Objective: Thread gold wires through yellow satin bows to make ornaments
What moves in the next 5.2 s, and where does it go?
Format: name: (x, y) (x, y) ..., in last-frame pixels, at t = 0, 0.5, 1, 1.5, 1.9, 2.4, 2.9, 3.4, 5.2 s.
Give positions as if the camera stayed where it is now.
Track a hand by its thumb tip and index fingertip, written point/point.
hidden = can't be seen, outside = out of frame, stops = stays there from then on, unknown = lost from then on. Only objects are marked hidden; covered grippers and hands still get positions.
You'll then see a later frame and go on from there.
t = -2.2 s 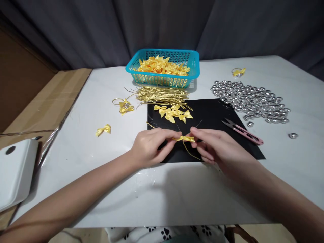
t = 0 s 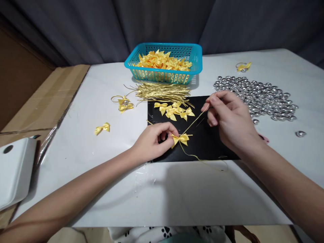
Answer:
yellow satin bow: (180, 139) (179, 137) (182, 142) (184, 153) (179, 144) (178, 145) (174, 133) (160, 121) (157, 124)
needle with gold thread: (193, 123) (195, 121) (194, 122) (196, 116) (206, 107) (208, 123) (190, 136) (187, 136) (179, 126)
left hand: (172, 138)/(176, 139) (171, 139)/(175, 137) (173, 143)/(184, 142) (176, 149)/(189, 152) (174, 145)/(185, 146) (172, 144)/(179, 150) (169, 141)/(174, 145) (158, 130)/(162, 129) (156, 126)/(156, 130)
right hand: (208, 97)/(210, 103) (216, 94)/(217, 101) (206, 85)/(210, 92) (205, 67)/(208, 69) (227, 49)/(233, 51) (214, 79)/(219, 88) (187, 110)/(190, 117) (195, 111)/(197, 118) unknown

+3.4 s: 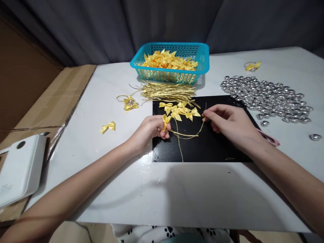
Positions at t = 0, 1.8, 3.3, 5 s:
yellow satin bow: (166, 121) (162, 123) (180, 131) (174, 133)
needle with gold thread: (192, 136) (185, 126) (175, 156) hidden
left hand: (163, 130)/(168, 129) (162, 126)/(162, 130) (176, 135)/(179, 133) (167, 133)/(173, 133)

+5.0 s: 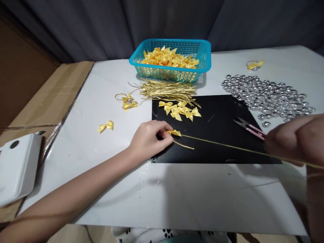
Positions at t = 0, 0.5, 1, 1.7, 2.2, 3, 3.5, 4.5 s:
yellow satin bow: (174, 133) (172, 132) (175, 135) (175, 136) (177, 139) (177, 136) (181, 139) (190, 146)
needle with gold thread: hidden (201, 132) (229, 134) (228, 134) (187, 145) (178, 154) (182, 154) (185, 151)
left hand: (166, 133)/(172, 133) (166, 136)/(174, 132) (170, 138)/(176, 132) (171, 141)/(177, 133) (170, 140)/(177, 135) (172, 139)/(175, 134) (178, 142)/(182, 138) (182, 147)/(185, 148)

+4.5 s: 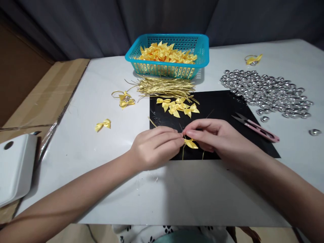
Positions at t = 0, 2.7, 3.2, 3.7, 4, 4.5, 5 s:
yellow satin bow: (189, 142) (179, 136) (177, 135) (175, 131) (177, 135) stops
needle with gold thread: (183, 147) hidden hidden (216, 122) (196, 132) (186, 138) (191, 149)
left hand: (180, 143)/(183, 144) (174, 140)/(175, 144) (176, 136)/(169, 135) (175, 133)/(167, 132) stops

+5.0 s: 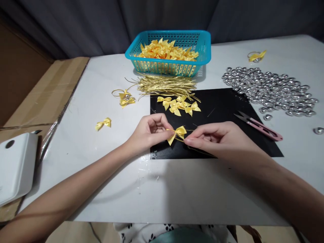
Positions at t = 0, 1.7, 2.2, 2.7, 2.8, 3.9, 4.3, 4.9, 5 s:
yellow satin bow: (176, 134) (161, 116) (149, 105) (153, 109) (153, 108) (151, 108) (151, 107) (160, 112) (166, 116)
needle with gold thread: (192, 147) hidden hidden (218, 134) (218, 134) (199, 130) (197, 131) (216, 139) (221, 141)
left hand: (176, 134)/(167, 133) (160, 118)/(157, 118) (146, 108)/(142, 107) (148, 112)/(147, 113) (148, 112)/(146, 113) (147, 111)/(145, 112) (147, 111)/(144, 112) (155, 115)/(154, 118) (160, 119)/(161, 122)

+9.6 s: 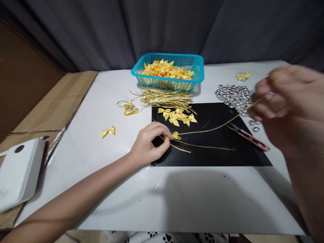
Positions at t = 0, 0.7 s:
needle with gold thread: (220, 127) (228, 125)
left hand: (169, 137)/(172, 142) (166, 135)/(164, 135)

